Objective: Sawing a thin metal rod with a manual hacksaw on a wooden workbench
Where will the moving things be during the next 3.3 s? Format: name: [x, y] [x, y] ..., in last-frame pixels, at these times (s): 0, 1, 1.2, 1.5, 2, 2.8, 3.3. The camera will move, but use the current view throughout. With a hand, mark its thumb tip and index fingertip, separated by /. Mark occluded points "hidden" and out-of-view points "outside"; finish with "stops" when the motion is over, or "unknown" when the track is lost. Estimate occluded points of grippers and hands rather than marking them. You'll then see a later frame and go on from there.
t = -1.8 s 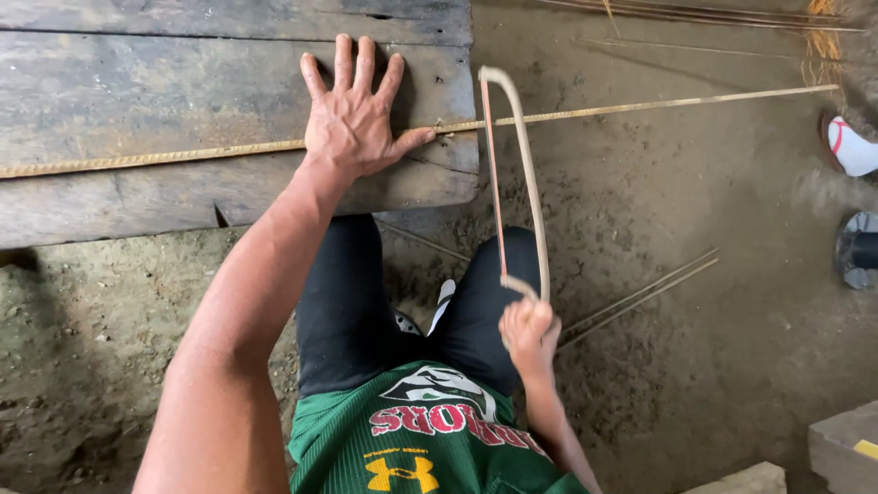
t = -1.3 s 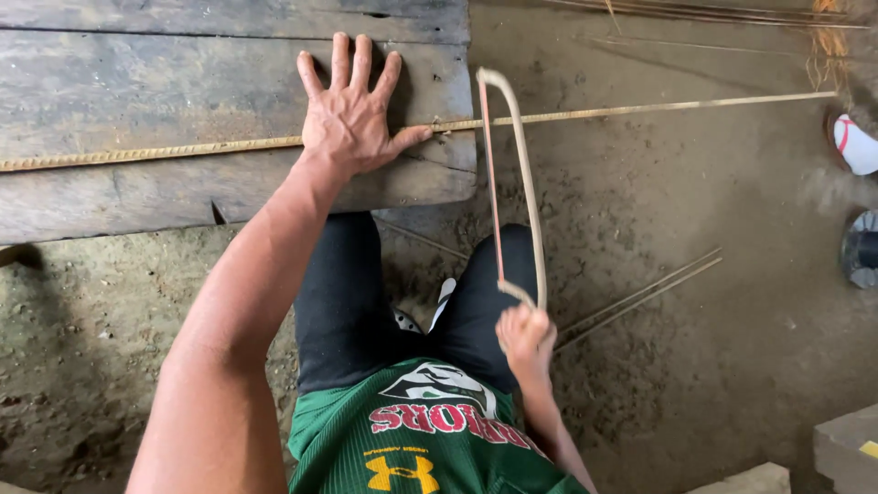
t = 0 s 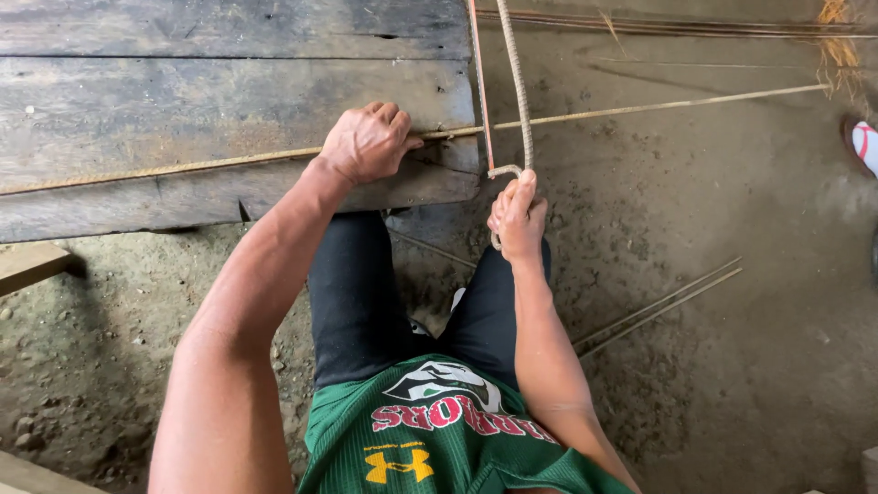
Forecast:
hacksaw with bent rebar frame: [524, 110] [523, 122] [523, 127] [519, 122] [526, 123] [521, 129] [534, 137]
long thin ribbed metal rod: [428, 136] [434, 133] [439, 133] [437, 131] [431, 132] [439, 132] [459, 130]
left hand: [417, 143]/[396, 133] [419, 136]/[403, 124] [418, 138]/[404, 123] [418, 132]/[402, 125] [406, 142]/[402, 137] [417, 129]/[415, 113] [446, 127]/[423, 75]
right hand: [530, 175]/[511, 215] [521, 203]/[512, 222] [518, 209]/[509, 228] [514, 189]/[511, 209] [516, 201]/[511, 222] [511, 214]/[514, 223] [533, 207]/[516, 235]

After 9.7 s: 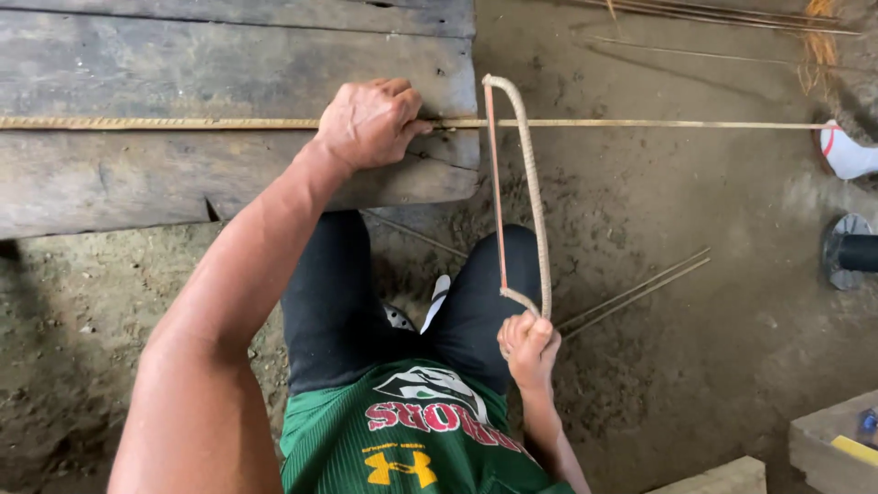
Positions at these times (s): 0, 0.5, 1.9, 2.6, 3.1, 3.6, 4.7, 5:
hacksaw with bent rebar frame: [536, 203] [535, 162] [530, 174] [540, 203] [531, 127] [533, 91] [540, 90] [536, 153]
right hand: [548, 324]/[529, 325] [538, 300]/[523, 307] [541, 299]/[522, 301] [540, 327]/[531, 336] [533, 259]/[511, 276] [532, 203]/[512, 226] [518, 223]/[510, 246] [527, 284]/[514, 304]

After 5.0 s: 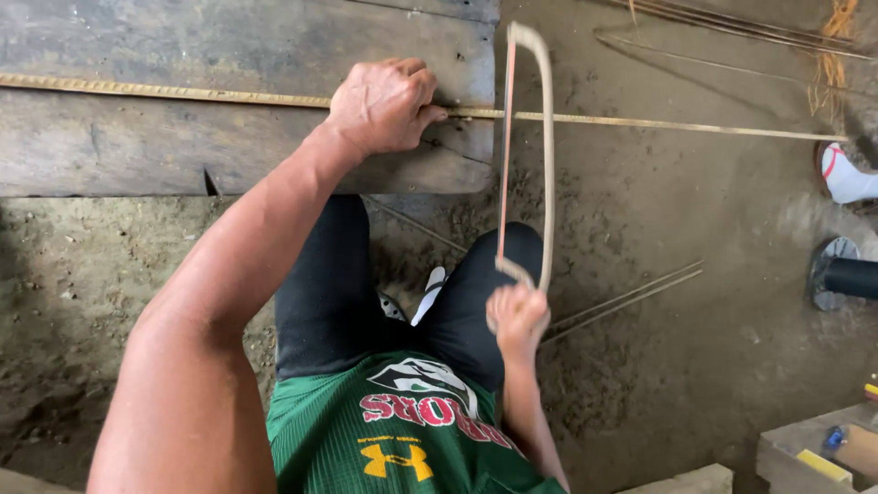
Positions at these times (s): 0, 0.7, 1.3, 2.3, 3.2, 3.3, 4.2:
hacksaw with bent rebar frame: [549, 159] [551, 195] [540, 182] [555, 86] [530, 205] [534, 204] [550, 76]
long thin ribbed metal rod: [447, 113] [447, 115] [444, 112] [457, 113] [473, 113] [472, 110] [451, 110]
right hand: [530, 291]/[514, 310] [542, 312]/[530, 330] [539, 311]/[524, 316] [527, 199]/[525, 207] [536, 319]/[518, 333] [540, 321]/[519, 335] [534, 174]/[521, 192]

